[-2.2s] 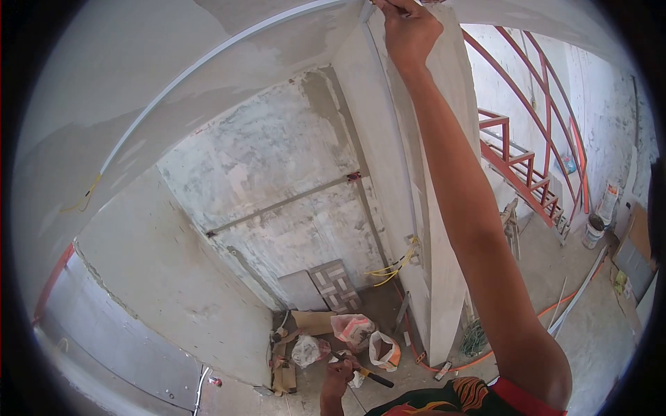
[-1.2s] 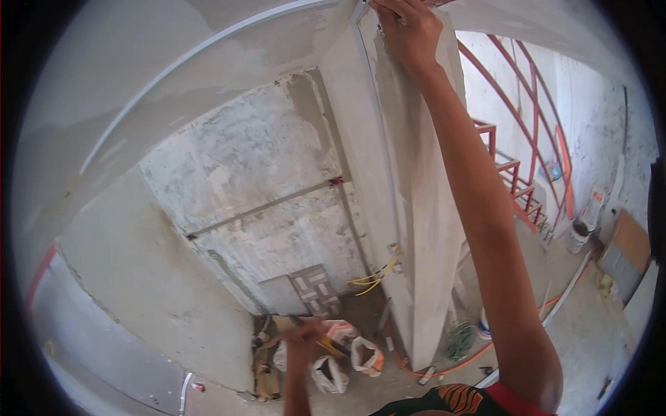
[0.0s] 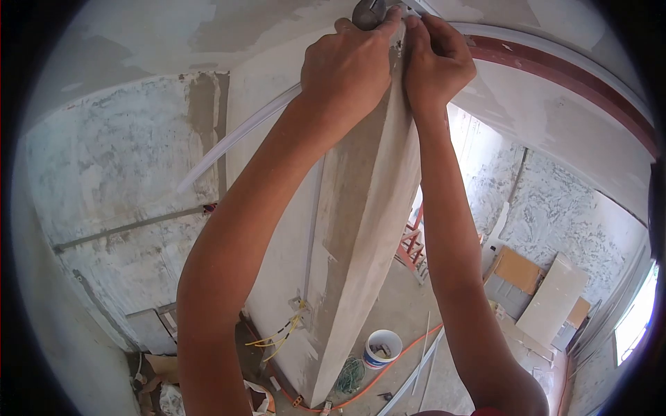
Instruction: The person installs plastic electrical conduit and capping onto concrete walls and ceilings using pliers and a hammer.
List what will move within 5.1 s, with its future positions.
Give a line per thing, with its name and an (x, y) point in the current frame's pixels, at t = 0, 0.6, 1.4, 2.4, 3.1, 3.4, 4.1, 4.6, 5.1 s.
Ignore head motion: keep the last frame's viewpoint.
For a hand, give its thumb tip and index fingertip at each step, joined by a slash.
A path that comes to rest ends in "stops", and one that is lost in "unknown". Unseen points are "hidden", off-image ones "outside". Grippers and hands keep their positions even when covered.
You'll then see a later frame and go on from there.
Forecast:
long white plastic capping strip: (250, 125) (234, 139) (273, 136) hidden hidden hidden hidden (277, 137) (276, 136)
left hand: (375, 57)/(388, 19) (370, 47)/(387, 14) (394, 47)/(383, 16) (375, 53)/(388, 17) (365, 52)/(382, 16) (368, 53)/(384, 16) (375, 51)/(396, 12) (385, 48)/(397, 8) (382, 47)/(392, 9)
right hand: (413, 20)/(422, 18) (418, 23)/(425, 23) (417, 25)/(424, 20) (406, 25)/(418, 19) (408, 25)/(420, 22) (413, 29)/(425, 24) (417, 36)/(424, 33) (414, 27)/(419, 32) (423, 39)/(429, 27)

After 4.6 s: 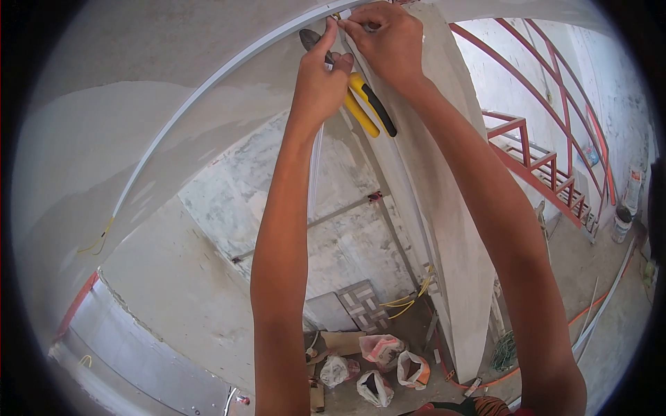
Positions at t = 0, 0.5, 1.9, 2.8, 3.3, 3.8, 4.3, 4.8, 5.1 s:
right hand: (347, 25)/(357, 22) (364, 24)/(360, 10) (363, 28)/(361, 12) (356, 20)/(366, 13) (351, 20)/(359, 20) (348, 20)/(358, 21) (350, 19)/(360, 21) (346, 22)/(353, 22) (341, 25)/(348, 20)

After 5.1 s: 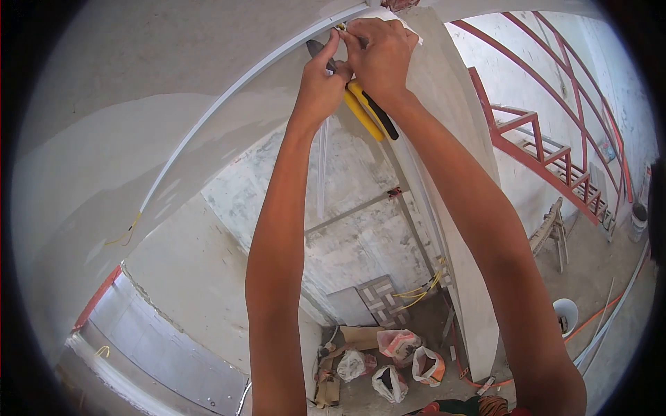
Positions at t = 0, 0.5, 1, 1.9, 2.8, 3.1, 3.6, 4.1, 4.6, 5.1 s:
long white plastic capping strip: (324, 156) (323, 155) (321, 156) hidden hidden hidden (328, 139) (326, 145) (323, 157) (326, 157)

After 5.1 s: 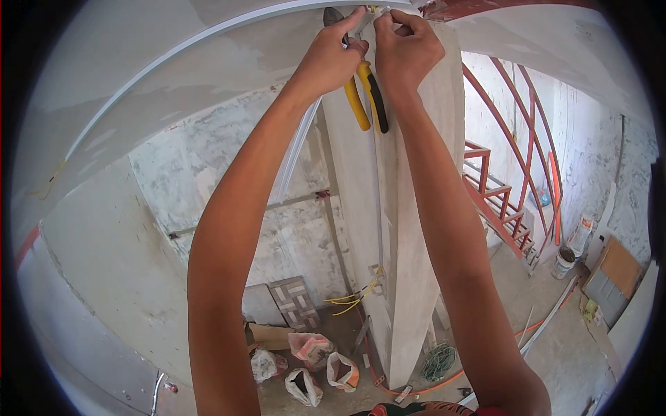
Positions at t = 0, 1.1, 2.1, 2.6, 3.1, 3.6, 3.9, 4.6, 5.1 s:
yellow and black pliers: (357, 70) (356, 71) (354, 71) (354, 72) (354, 71) (353, 73) (353, 72) (353, 87) (352, 347)
long white plastic capping strip: (298, 137) (298, 132) (295, 135) (297, 130) (299, 130) (297, 130) (296, 130) (295, 156) (333, 393)
small white plastic capping piece: (383, 11) (381, 8) (381, 12) (378, 10) (381, 11) (380, 10) (380, 11) (392, 9) (353, 329)
left hand: (363, 46)/(360, 12) (366, 49)/(364, 16) (365, 51)/(365, 12) (366, 48)/(363, 13) (366, 48)/(363, 12) (365, 48)/(362, 14) (367, 51)/(363, 15) (373, 55)/(368, 30) (351, 335)/(354, 326)
right hand: (384, 15)/(392, 16) (380, 14)/(389, 9) (381, 16)/(390, 14) (376, 15)/(385, 12) (380, 18)/(388, 11) (382, 20)/(388, 15) (381, 17)/(390, 15) (395, 15)/(398, 16) (358, 335)/(359, 330)

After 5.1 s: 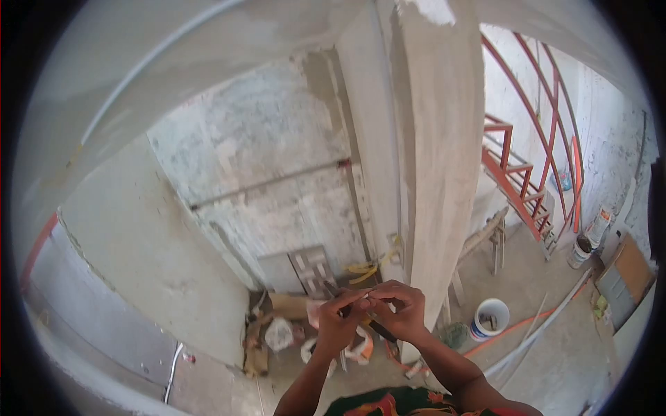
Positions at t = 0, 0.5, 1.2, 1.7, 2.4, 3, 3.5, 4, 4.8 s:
yellow and black pliers: (364, 314) (347, 352) (334, 375) (344, 379) (436, 388) (452, 389) (451, 387) (450, 380) (461, 364)
long white plastic capping strip: (342, 360) (330, 385) hidden hidden hidden hidden hidden hidden hidden
small white plastic capping piece: (366, 295) (353, 337) (294, 364) (309, 364) (426, 359) (447, 361) (444, 359) (438, 361) (432, 356)
left hand: (365, 302)/(367, 292) (348, 339)/(351, 334) (292, 367)/(289, 360) (307, 366)/(306, 359) (423, 362)/(423, 358) (441, 362)/(443, 358) (440, 360)/(442, 356) (431, 362)/(433, 361) (430, 356)/(434, 355)
right hand: (372, 302)/(372, 296) (350, 372)/(350, 361) (350, 394)/(332, 377) (360, 401)/(343, 380) (429, 398)/(433, 392) (448, 404)/(450, 390) (445, 401)/(448, 393) (449, 397)/(452, 382) (450, 374)/(455, 372)

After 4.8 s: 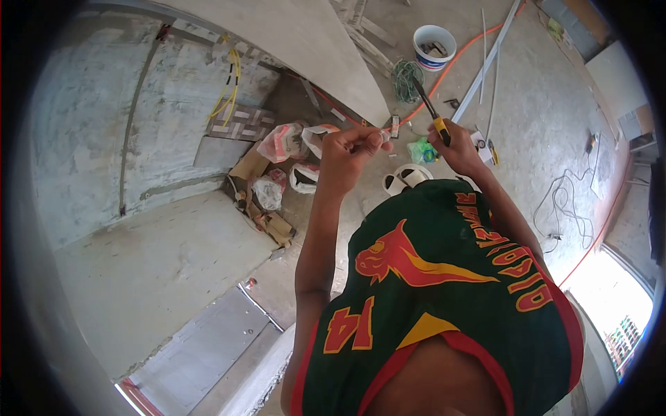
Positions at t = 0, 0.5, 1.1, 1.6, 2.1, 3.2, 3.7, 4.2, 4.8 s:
yellow and black pliers: (435, 118) (378, 141) (336, 154) (291, 205) (288, 236) (286, 231) (287, 227) (279, 225) (210, 173)
left hand: (381, 138)/(386, 132) (344, 129)/(350, 113) (309, 148)/(314, 142) (270, 202)/(272, 195) (265, 236)/(266, 228) (266, 231)/(266, 224) (269, 229)/(271, 222) (267, 227)/(272, 237) (204, 170)/(193, 160)
right hand: (430, 137)/(434, 130) (390, 166)/(388, 161) (304, 155)/(290, 149) unknown

